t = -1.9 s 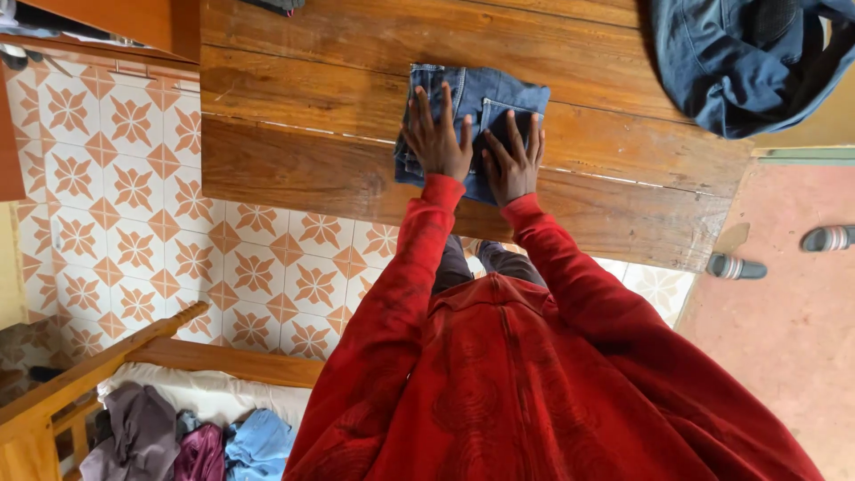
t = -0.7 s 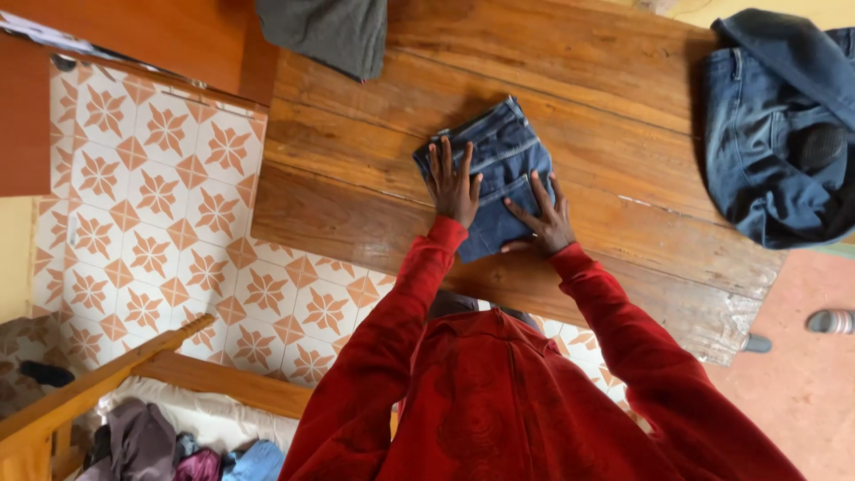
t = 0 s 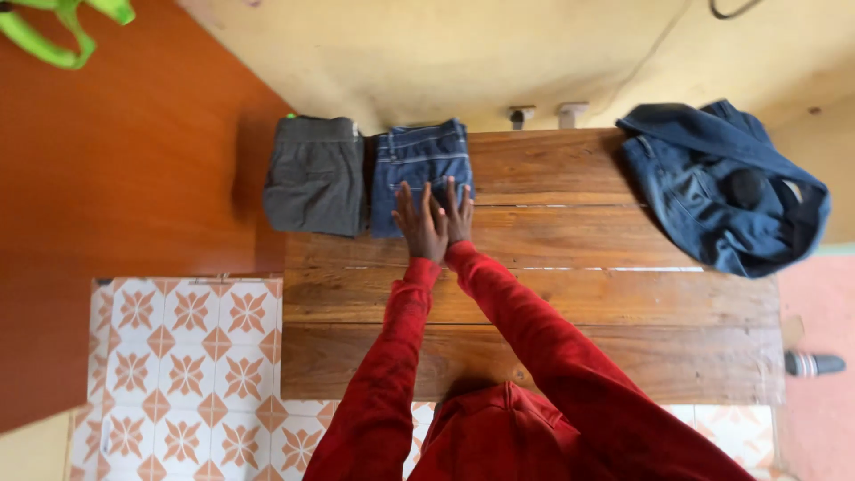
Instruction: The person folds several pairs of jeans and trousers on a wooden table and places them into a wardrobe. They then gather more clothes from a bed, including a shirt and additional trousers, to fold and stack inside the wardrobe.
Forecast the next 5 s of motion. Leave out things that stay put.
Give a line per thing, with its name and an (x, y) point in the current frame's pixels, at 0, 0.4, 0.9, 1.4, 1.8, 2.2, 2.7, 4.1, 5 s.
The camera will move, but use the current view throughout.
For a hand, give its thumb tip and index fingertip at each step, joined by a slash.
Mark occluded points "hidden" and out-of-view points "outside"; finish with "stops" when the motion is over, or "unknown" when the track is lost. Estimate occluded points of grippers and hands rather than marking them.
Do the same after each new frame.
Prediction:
faded blue jeans with bleached patches: (728, 187) (728, 187) (699, 184) (668, 191) (635, 219) (638, 229) (646, 230) (514, 257) (582, 296)
left hand: (441, 209)/(426, 185) (526, 204)/(507, 176) (718, 237)/(703, 198) (760, 270)/(718, 218) (616, 274)/(611, 260) (618, 298)/(614, 276) (644, 294)/(625, 245) (498, 317)/(458, 300) (587, 344)/(610, 319)
right hand: (429, 214)/(427, 191) (554, 211)/(553, 188) (796, 234)/outside (703, 291)/(732, 260) (684, 279)/(702, 276) (696, 286)/(705, 280) (681, 331)/(668, 329) (571, 258)/(585, 225) (697, 331)/(763, 339)

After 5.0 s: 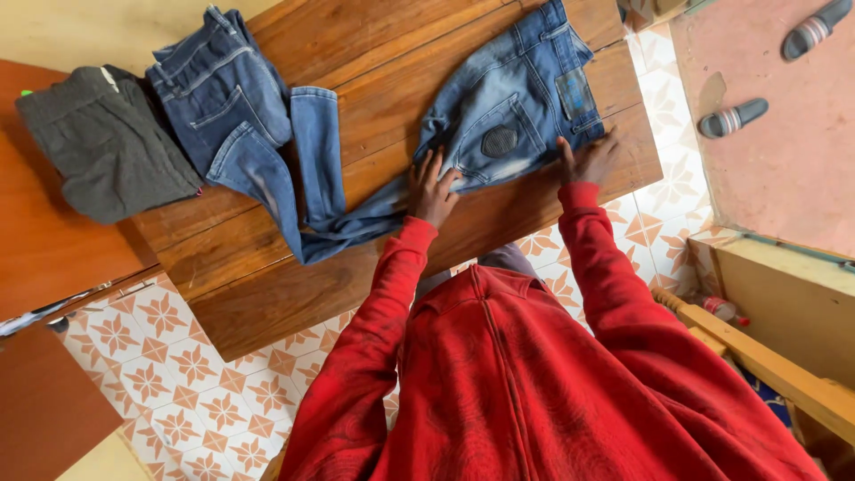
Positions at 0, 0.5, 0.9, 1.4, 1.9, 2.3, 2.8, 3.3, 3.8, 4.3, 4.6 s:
faded blue jeans with bleached patches: (461, 147) (494, 156) (496, 168) (494, 104) (497, 118) (493, 118) (485, 148) (486, 152) (464, 147) (445, 157) (456, 144)
left hand: (455, 196)/(462, 163) (473, 184)/(472, 172) (422, 181)/(422, 151) (421, 118)/(400, 84) (367, 167)/(335, 161) (314, 200)/(286, 201) (302, 175)/(273, 161) (284, 239)/(259, 229) (282, 286)/(257, 292) (264, 297)/(221, 305) (292, 267)/(260, 253)
right hand: (559, 136)/(615, 117) (619, 114)/(608, 123) (665, 62)/(649, 60) (540, 48)/(532, 27) (453, 223)/(439, 205) (384, 220)/(377, 191) (350, 253)/(341, 246) (359, 263)/(351, 248) (338, 265)/(335, 247) (333, 231)/(325, 224) (334, 246)/(309, 225)

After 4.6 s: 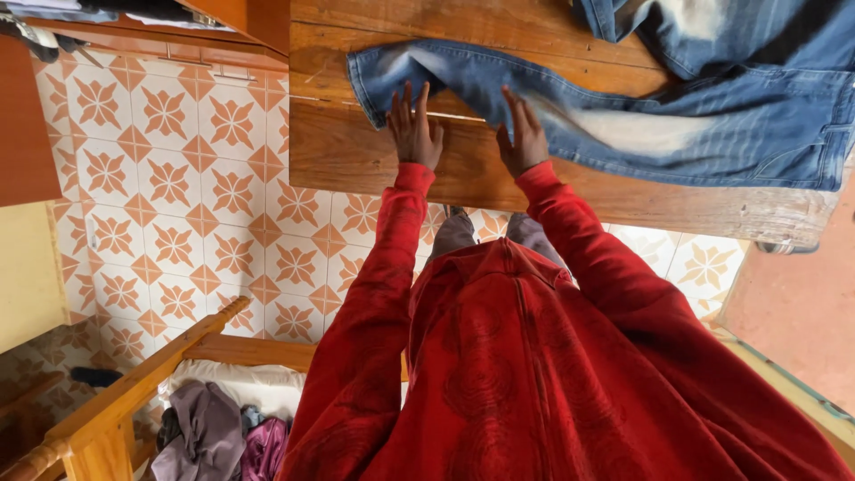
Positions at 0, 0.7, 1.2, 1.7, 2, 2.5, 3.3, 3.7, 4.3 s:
faded blue jeans with bleached patches: (675, 100) (661, 105) (633, 116) (651, 93) (651, 93) (666, 108) (669, 116) (677, 108) (697, 105)
left hand: (435, 122)/(424, 84) (358, 120)/(364, 113) (328, 126)/(329, 112) (595, 152)/(621, 128) (666, 171)/(696, 145) (678, 200)/(684, 190) outside outside outside
right hand: (503, 125)/(506, 84) (510, 125)/(509, 109) (447, 177)/(463, 133) (710, 148)/(727, 124) (789, 160)/(831, 138) (772, 202)/(819, 189) (821, 153)/(838, 160) (831, 159)/(848, 163) outside

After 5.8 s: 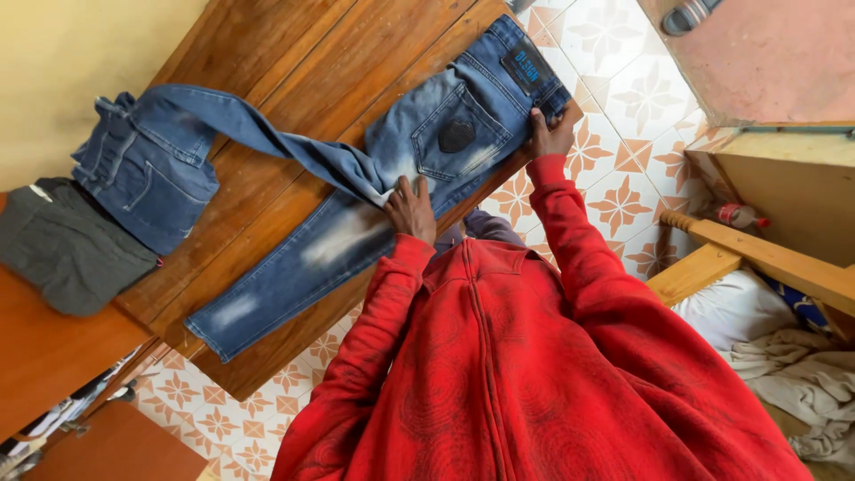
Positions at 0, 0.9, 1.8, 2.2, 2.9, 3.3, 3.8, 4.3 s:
faded blue jeans with bleached patches: (394, 174) (394, 166) (375, 208) (380, 209) (370, 203) (368, 219) (359, 226) (335, 251)
left hand: (419, 197)/(418, 179) (375, 242)/(333, 232) (310, 245)/(268, 236) (275, 264)/(245, 255) (247, 341)/(246, 326) (239, 344)/(237, 337) (244, 346)/(226, 353) (222, 359)/(202, 363)
right hand: (532, 107)/(550, 98) (296, 176)/(294, 152) (344, 287)/(330, 273) (346, 280)/(305, 273) (310, 247)/(301, 230) (298, 261)/(293, 253) (301, 321)/(290, 308) (302, 323)/(301, 319)

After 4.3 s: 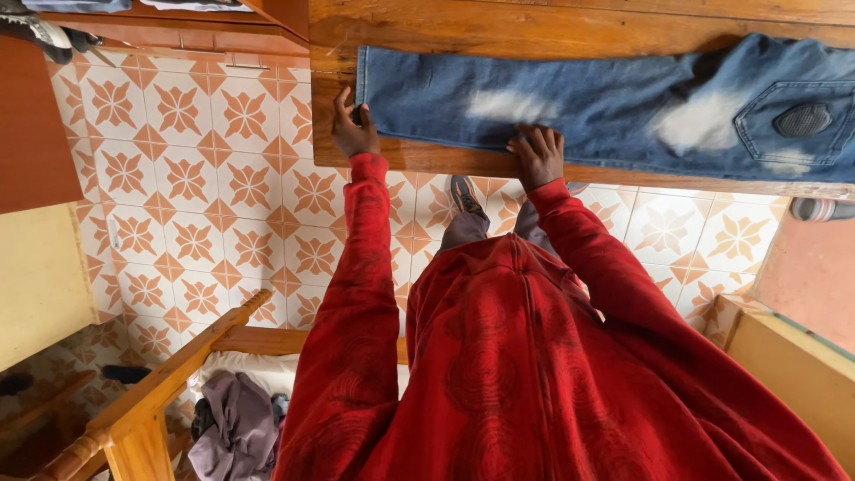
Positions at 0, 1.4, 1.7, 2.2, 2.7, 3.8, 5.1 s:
faded blue jeans with bleached patches: (628, 110) (706, 110) (832, 106) outside (843, 101) (700, 82) (643, 71)
left hand: (363, 104)/(347, 87) (450, 89)/(437, 47) (575, 65)/outside outside outside (703, 107)/(713, 58) (572, 58)/(567, 52)
right hand: (508, 146)/(513, 141) (512, 145)/(508, 74) (693, 97)/(707, 41) outside outside (796, 85)/(818, 96) (560, 115)/(589, 58)

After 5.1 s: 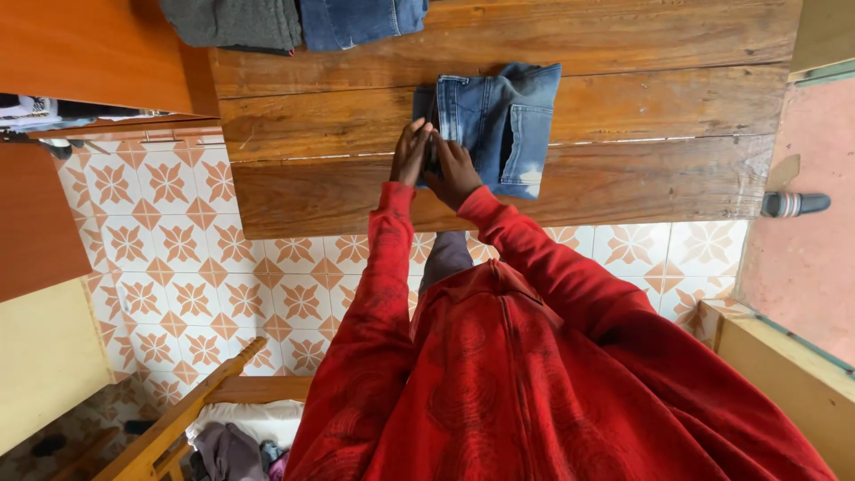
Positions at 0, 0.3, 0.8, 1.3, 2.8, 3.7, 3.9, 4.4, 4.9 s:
faded blue jeans with bleached patches: (492, 131) (489, 132) (472, 136) (470, 138) outside outside outside outside outside
left hand: (427, 128)/(429, 120) (456, 128)/(436, 127) (425, 131)/(413, 126) (454, 134)/(426, 108) outside outside outside outside (351, 62)/(315, 34)
right hand: (425, 177)/(437, 128) (471, 174)/(458, 153) (475, 137)/(483, 97) (468, 142)/(493, 95) outside outside outside outside (387, 79)/(415, 35)

